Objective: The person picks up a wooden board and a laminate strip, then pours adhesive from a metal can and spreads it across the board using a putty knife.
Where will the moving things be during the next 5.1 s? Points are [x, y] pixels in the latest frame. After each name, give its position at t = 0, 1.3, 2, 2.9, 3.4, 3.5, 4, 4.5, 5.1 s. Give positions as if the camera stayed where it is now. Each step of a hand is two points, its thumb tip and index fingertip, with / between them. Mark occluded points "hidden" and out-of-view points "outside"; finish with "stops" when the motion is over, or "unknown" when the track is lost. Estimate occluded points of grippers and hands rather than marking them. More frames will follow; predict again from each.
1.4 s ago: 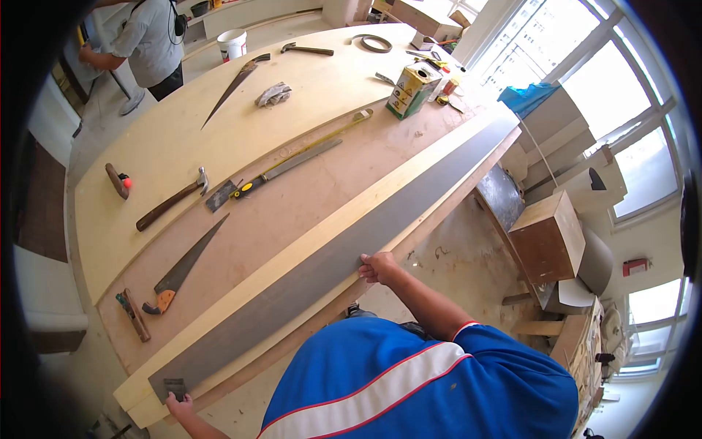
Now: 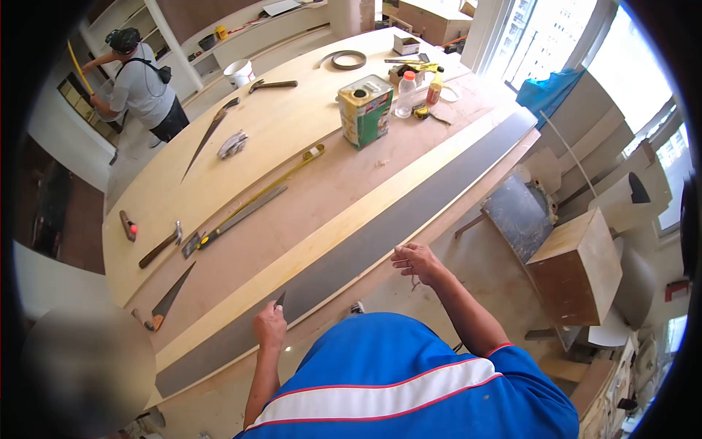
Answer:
green metal adhesive can: [365, 111] [364, 110] [365, 108] [371, 152] [323, 273] [306, 286] [217, 319] [175, 338] [153, 367]
flat metal putty scraper: [280, 300] [326, 281] [326, 279] [366, 366] [399, 422] [399, 423] [343, 435] outside [179, 430]
left hand: [279, 308]/[277, 304] [330, 281]/[324, 282] [332, 278]/[326, 284] [372, 368]/[371, 374] [402, 422]/[405, 423] [402, 422]/[406, 422] [344, 435]/[348, 436] outside [178, 430]/[180, 429]
right hand: [397, 247]/[395, 253] [386, 109]/[379, 82] [379, 109]/[393, 80] [402, 159]/[398, 97] [340, 302]/[312, 225] [322, 314]/[289, 244] [219, 344]/[186, 294] [173, 360]/[144, 318] [149, 387]/[126, 351]

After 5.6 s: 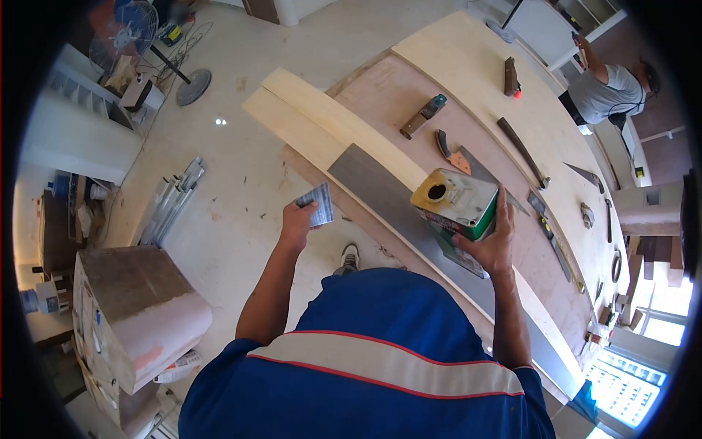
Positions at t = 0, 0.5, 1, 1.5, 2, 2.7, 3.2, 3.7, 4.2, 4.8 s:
green metal adhesive can: [458, 216] [438, 212] [431, 210] [431, 208] [432, 204] [437, 218] [463, 231] [489, 246] [499, 287] [504, 279]
flat metal putty scraper: [316, 205] [312, 202] [338, 186] [366, 172] [384, 165] [387, 175] [407, 186] [390, 196] [383, 197] [366, 170]
left hand: [316, 203]/[317, 201] [311, 199]/[309, 198] [332, 175]/[331, 177] [367, 162]/[369, 161] [383, 151]/[382, 154] [387, 167]/[377, 166] [409, 174]/[404, 177] [391, 186]/[382, 184] [384, 186]/[373, 186] [363, 180]/[363, 177]
right hand: [462, 236]/[504, 183] [446, 232]/[470, 171] [443, 232]/[464, 169] [443, 231]/[465, 169] [445, 232]/[472, 169] [451, 248]/[476, 192] [467, 264]/[509, 217] [487, 274]/[533, 241] [496, 317]/[518, 303] [509, 305]/[547, 277]

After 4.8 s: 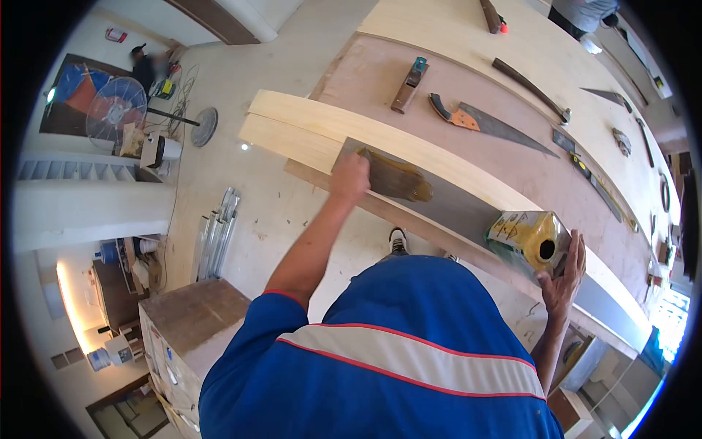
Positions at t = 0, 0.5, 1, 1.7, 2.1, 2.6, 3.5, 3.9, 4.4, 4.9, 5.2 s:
flat metal putty scraper: [363, 160] [364, 157] [372, 162] [332, 150] [334, 148] [331, 161] [345, 145] [336, 149] [372, 150] [374, 157] [376, 162]
left hand: [363, 171]/[362, 169] [364, 171]/[364, 169] [377, 175]/[373, 175] [329, 139]/[328, 138] [328, 137]/[323, 140] [324, 155]/[324, 158] [343, 141]/[337, 145] [334, 150]/[330, 153] [371, 153]/[366, 155] [397, 169]/[395, 170] [376, 158]/[372, 159]
right hand: [537, 275]/[581, 232] [546, 268]/[576, 232] [550, 268]/[574, 235] [550, 264]/[574, 234] [553, 262]/[576, 234] [553, 259]/[576, 234] [554, 259]/[576, 235] [555, 259]/[577, 234] [555, 261]/[578, 235] [554, 262]/[578, 236] [541, 272]/[576, 235]

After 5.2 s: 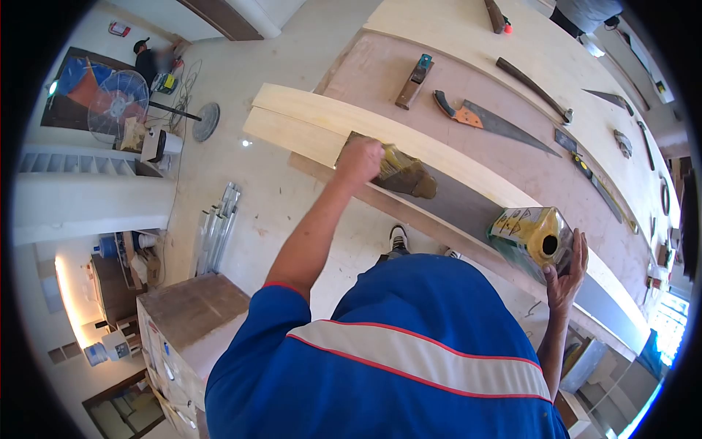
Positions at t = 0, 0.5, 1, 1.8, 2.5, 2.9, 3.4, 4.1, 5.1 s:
green metal adhesive can: [531, 239] [528, 239] [574, 274] [591, 295] stops
flat metal putty scraper: [381, 156] [352, 148] [431, 183] [421, 177] [411, 172] [348, 138] [390, 149] [493, 194] [527, 255]
left hand: [381, 152]/[376, 152] [358, 154]/[354, 158] [435, 197]/[433, 196] [560, 269]/[558, 265] [411, 182]/[412, 177] [345, 142]/[340, 138] [392, 147]/[384, 142] [492, 201]/[490, 199] [519, 265]/[521, 264]
right hand: [544, 266]/[578, 231] [537, 277]/[577, 221] [577, 298]/[621, 261] [590, 309]/[628, 290] stops

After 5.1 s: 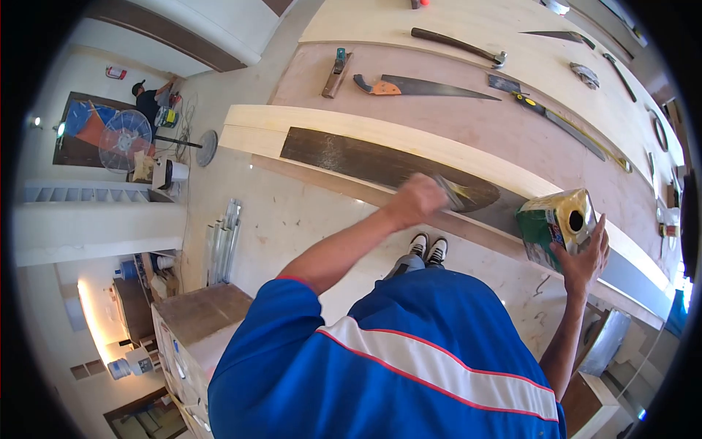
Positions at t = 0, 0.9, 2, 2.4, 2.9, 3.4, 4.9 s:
green metal adhesive can: [555, 228] [554, 232] [551, 228] [607, 257] [620, 267] [616, 267] [633, 276]
flat metal putty scraper: [445, 192] [355, 162] [326, 148] [372, 155] [438, 168] [474, 197] hidden
left hand: [438, 205]/[440, 202] [357, 170]/[357, 171] [331, 153]/[328, 157] [444, 190]/[440, 194] [439, 171]/[431, 173] [472, 199]/[467, 203] [586, 256]/[586, 252]
right hand: [560, 248]/[605, 214] [560, 249]/[601, 211] [561, 249]/[600, 209] [616, 270]/[648, 242] [623, 278]/[653, 261] [623, 276]/[650, 260] [627, 285]/[654, 267]

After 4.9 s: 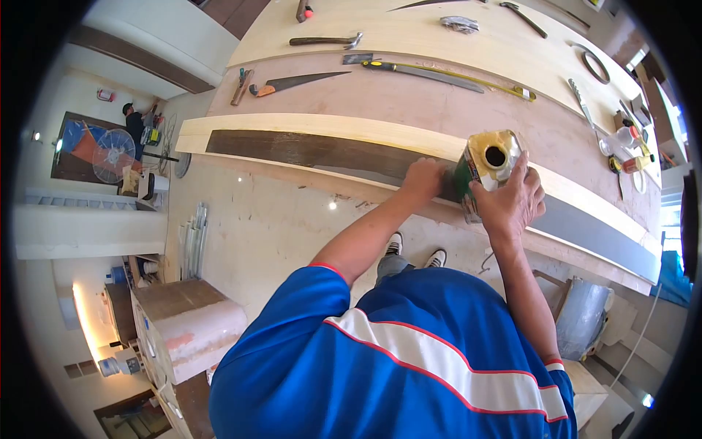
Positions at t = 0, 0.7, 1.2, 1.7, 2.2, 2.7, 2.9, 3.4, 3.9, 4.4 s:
green metal adhesive can: [487, 172] [564, 198] [565, 198] [564, 198] [564, 198] [566, 199] [564, 199] [586, 214] [636, 247] [637, 249]
flat metal putty scraper: hidden [292, 152] [369, 162] [361, 157] [360, 158] [376, 141] [300, 139] [379, 148] [554, 188] [566, 226]
left hand: [438, 178]/[439, 176] [306, 160]/[308, 156] [370, 172]/[367, 171] [362, 163]/[359, 163] [360, 164]/[358, 162] [374, 146]/[373, 147] [300, 148]/[299, 147] [378, 156]/[378, 156] [556, 197]/[552, 199] [560, 237]/[560, 235]
right hand: [482, 187]/[529, 154] [571, 203]/[608, 189] [572, 202]/[609, 189] unknown

